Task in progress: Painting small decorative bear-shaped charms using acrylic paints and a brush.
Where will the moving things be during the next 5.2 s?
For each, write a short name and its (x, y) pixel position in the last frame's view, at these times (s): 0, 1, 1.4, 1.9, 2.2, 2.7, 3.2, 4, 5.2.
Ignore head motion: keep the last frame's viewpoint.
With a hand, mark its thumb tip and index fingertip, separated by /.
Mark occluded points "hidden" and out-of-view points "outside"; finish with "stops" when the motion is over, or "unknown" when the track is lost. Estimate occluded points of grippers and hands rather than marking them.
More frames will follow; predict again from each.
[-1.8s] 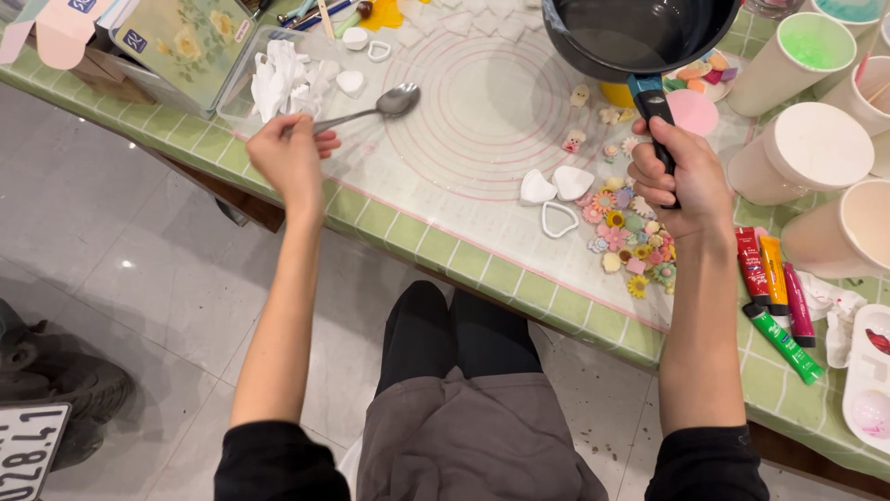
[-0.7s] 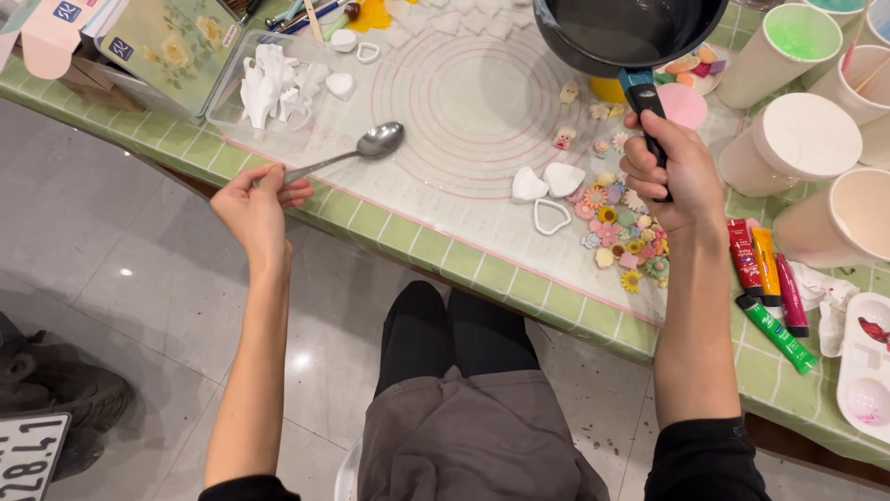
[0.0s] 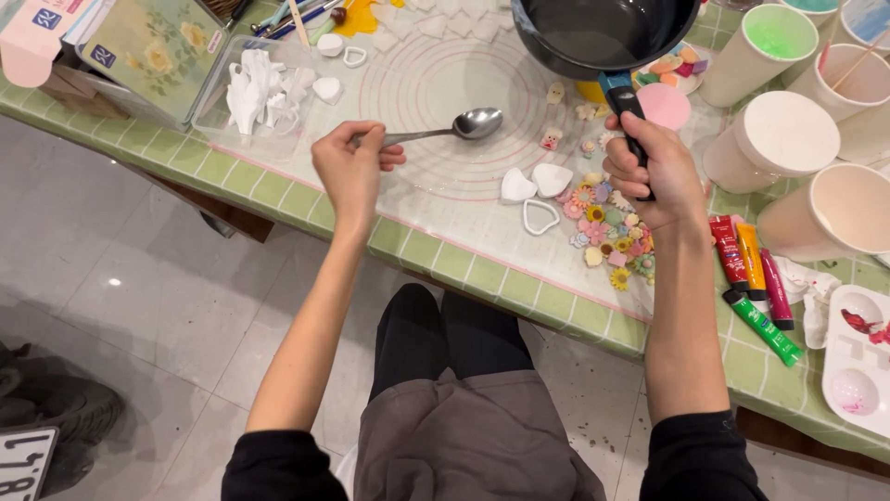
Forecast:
metal spoon: (437, 132) (355, 175) (341, 164) (377, 18) (519, 10) (655, 28) outside outside outside
black saucepan: (605, 25) (607, 24) (604, 23) (576, 16) (569, 13) (737, 12) outside outside outside
left hand: (377, 126)/(384, 128) (287, 177)/(292, 173) (272, 166)/(279, 164) (294, 25)/(302, 22) outside outside outside outside (747, 147)/(754, 140)
right hand: (631, 115)/(615, 128) (630, 110)/(615, 123) (628, 114)/(613, 125) (609, 118)/(595, 130) (605, 125)/(590, 137) (770, 143)/(742, 157) outside outside outside

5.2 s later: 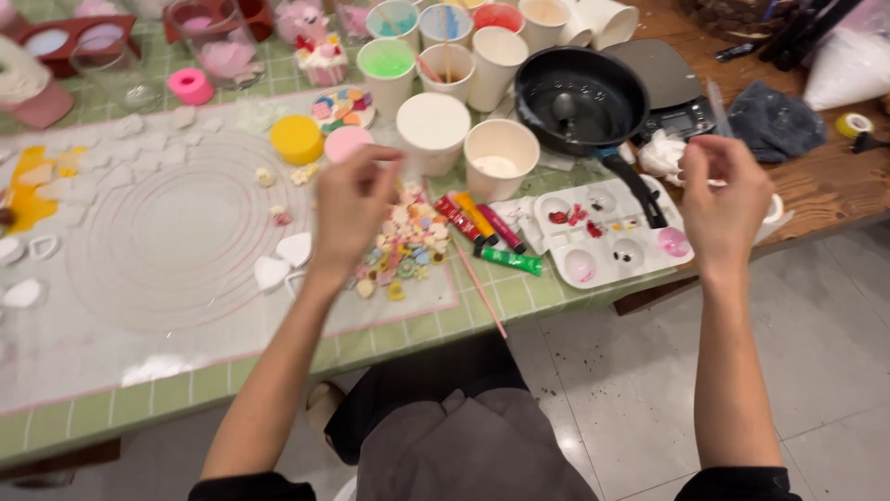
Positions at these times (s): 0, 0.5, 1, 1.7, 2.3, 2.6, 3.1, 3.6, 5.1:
pink paintbrush: (474, 281) (474, 281) (474, 281) (474, 281) (474, 281) (474, 325) (205, 289) (209, 288) (547, 189)
white and red bear charm: (280, 216) (280, 216) (280, 216) (280, 216) (280, 216) (280, 216) (280, 216) (268, 223) (583, 302)
left hand: (394, 168)/(398, 160) (188, 287)/(192, 283) (247, 295)/(246, 289) (411, 206)/(410, 195) (346, 248)/(342, 228) (450, 296)/(463, 272) (208, 264)/(213, 251) (215, 269)/(219, 258) (580, 200)/(578, 203)
right hand: (687, 147)/(690, 146) (444, 255)/(442, 250) (364, 314)/(362, 307) (531, 261)/(526, 254) (469, 294)/(485, 301) (469, 306)/(479, 309) (304, 222)/(270, 203) (274, 225)/(255, 215) (603, 303)/(573, 284)

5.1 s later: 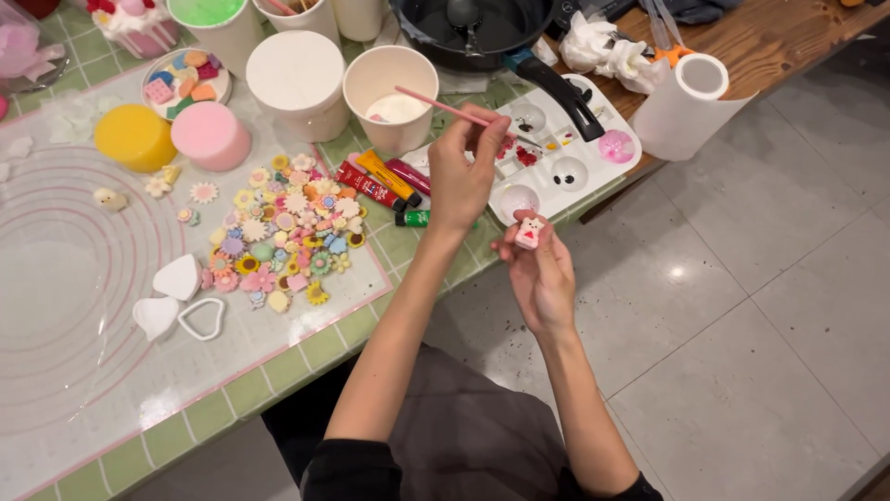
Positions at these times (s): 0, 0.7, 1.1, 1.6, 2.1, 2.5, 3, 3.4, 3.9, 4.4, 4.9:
pink paintbrush: (466, 117) (375, 148) (401, 198) (384, 196) (433, 221) (440, 211) (407, 160) (394, 161) (397, 169) stops
white and red bear charm: (530, 232) (415, 256) (400, 251) (388, 255) stops
green paint tube: (419, 218) (419, 218) (419, 218) (420, 200) (444, 231) (471, 220) (512, 190) (547, 158) (537, 162) stops
black paint tube cap: (400, 218) (400, 218) hidden hidden hidden (450, 205) (418, 173) (397, 152) (401, 159) stops
left hand: (503, 122)/(503, 125) (373, 169)/(383, 166) (399, 218)/(404, 201) (382, 206)/(381, 194) (417, 226)/(412, 211) (455, 221)/(447, 198) (440, 150)/(431, 182) (415, 157)/(392, 157) (413, 164)/(398, 165) stops
right hand: (551, 229)/(517, 215) (420, 266)/(415, 241) (407, 265)/(402, 233) (438, 234)/(432, 216) (453, 225)/(436, 229) (481, 209)/(469, 218) (489, 193)/(508, 177) (537, 166)/(551, 145) (535, 170)/(537, 159) (540, 165)/(537, 157) (540, 164)/(539, 157)

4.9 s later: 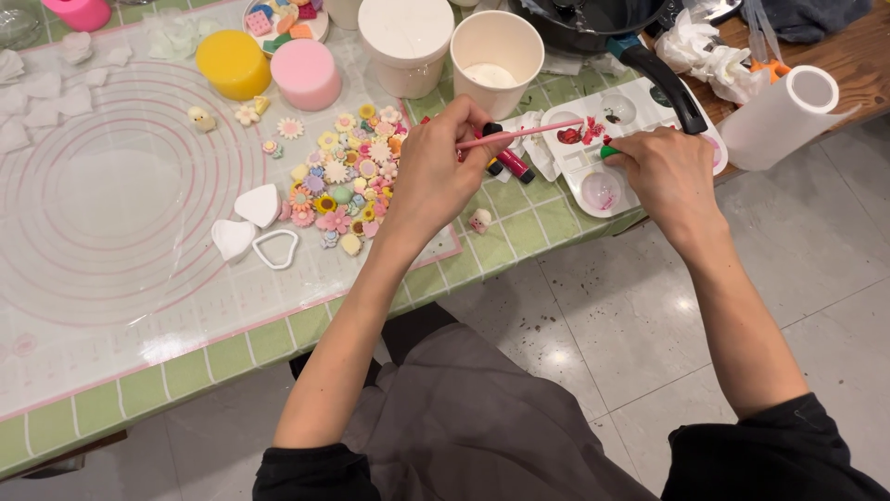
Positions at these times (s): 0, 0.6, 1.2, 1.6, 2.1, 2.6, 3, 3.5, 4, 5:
pink paintbrush: (494, 138) (492, 139) (531, 134) (516, 137) (508, 139) (529, 134) (561, 146) (555, 179) (524, 195) (512, 186)
green paint tube: (612, 152) (616, 148) (610, 148) (610, 151) (607, 153) (609, 160) (598, 190) (583, 199) (566, 225) (520, 255)
black paint tube cap: (491, 131) (489, 130) (534, 131) (521, 140) (515, 142) (532, 131) (572, 146) (549, 175) (536, 184) (507, 202)
left hand: (505, 139)/(484, 138) (501, 139)/(485, 135) (539, 145)/(540, 123) (527, 151)/(527, 129) (519, 152)/(521, 133) (537, 147)/(539, 124) (576, 159)/(576, 140) (545, 179)/(546, 176) (535, 197)/(511, 198) (515, 213)/(514, 195)
right hand: (616, 156)/(616, 149) (616, 160)/(620, 150) (612, 154)/(617, 142) (616, 157)/(613, 147) (622, 157)/(614, 150) (618, 150)/(608, 148) (607, 166)/(581, 164) (574, 193)/(574, 169) (544, 216)/(540, 197) (542, 204)/(523, 214)

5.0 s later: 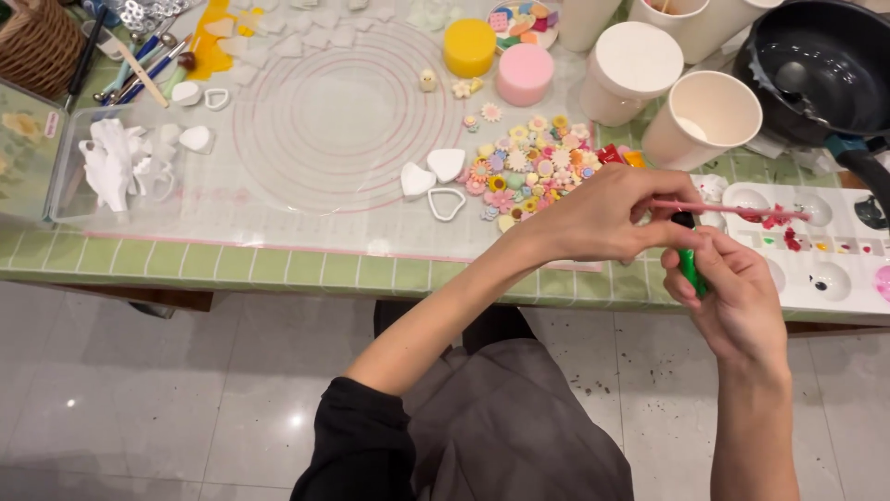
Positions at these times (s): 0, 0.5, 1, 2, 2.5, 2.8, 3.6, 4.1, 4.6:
pink paintbrush: (695, 207) (710, 228) (643, 263) (602, 167) (618, 197) (652, 222) (651, 227) (672, 246) (696, 260)
white and red bear charm: hidden hidden hidden (625, 246) (676, 227) (679, 227) (687, 233) (695, 238) (702, 244)
green paint tube: (691, 267) (691, 276) (670, 318) (705, 188) stops
left hand: (687, 233)/(693, 217) (696, 247)/(686, 230) (645, 283)/(649, 274) (604, 164)/(591, 163) (616, 199)/(611, 183) (671, 256)/(691, 173) (685, 245)/(708, 171) (693, 249)/(731, 180) (700, 255)/(746, 200)
right hand: (703, 242)/(676, 245) (704, 250)/(673, 251) (678, 296)/(629, 302) (631, 254)/(638, 220) (687, 230)/(680, 216) (683, 236)/(678, 222) (709, 235)/(696, 226) (703, 246)/(711, 241) (715, 257)/(690, 230)

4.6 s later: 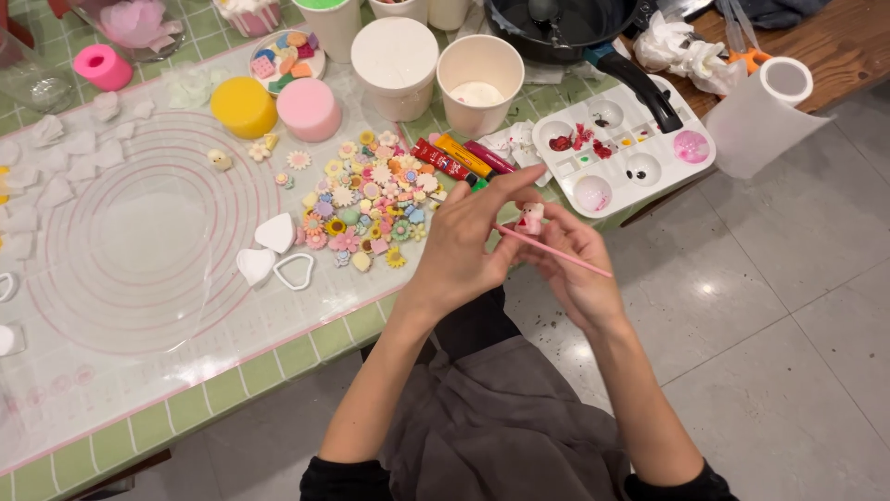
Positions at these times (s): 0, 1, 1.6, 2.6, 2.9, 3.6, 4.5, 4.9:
pink paintbrush: (528, 241) (526, 112) (554, 113) (514, 111) (450, 146) (408, 246) (413, 235) (410, 217)
white and red bear charm: (531, 218) (579, 216) (579, 222) (580, 217) (553, 197) (542, 193) (533, 189) (533, 190)
left hand: (533, 232)/(538, 172) (574, 124)/(571, 128) (579, 126)/(573, 134) (553, 118)/(556, 131) (468, 140)/(483, 146) (478, 231)/(478, 213) (473, 218)/(476, 207) (460, 207)/(469, 204)
right hand: (553, 219)/(525, 201) (594, 216)/(565, 198) (592, 219)/(566, 211) (596, 217)/(567, 209) (574, 200)/(545, 189) (562, 201)/(532, 179) (555, 196)/(523, 177) (555, 193)/(521, 178)

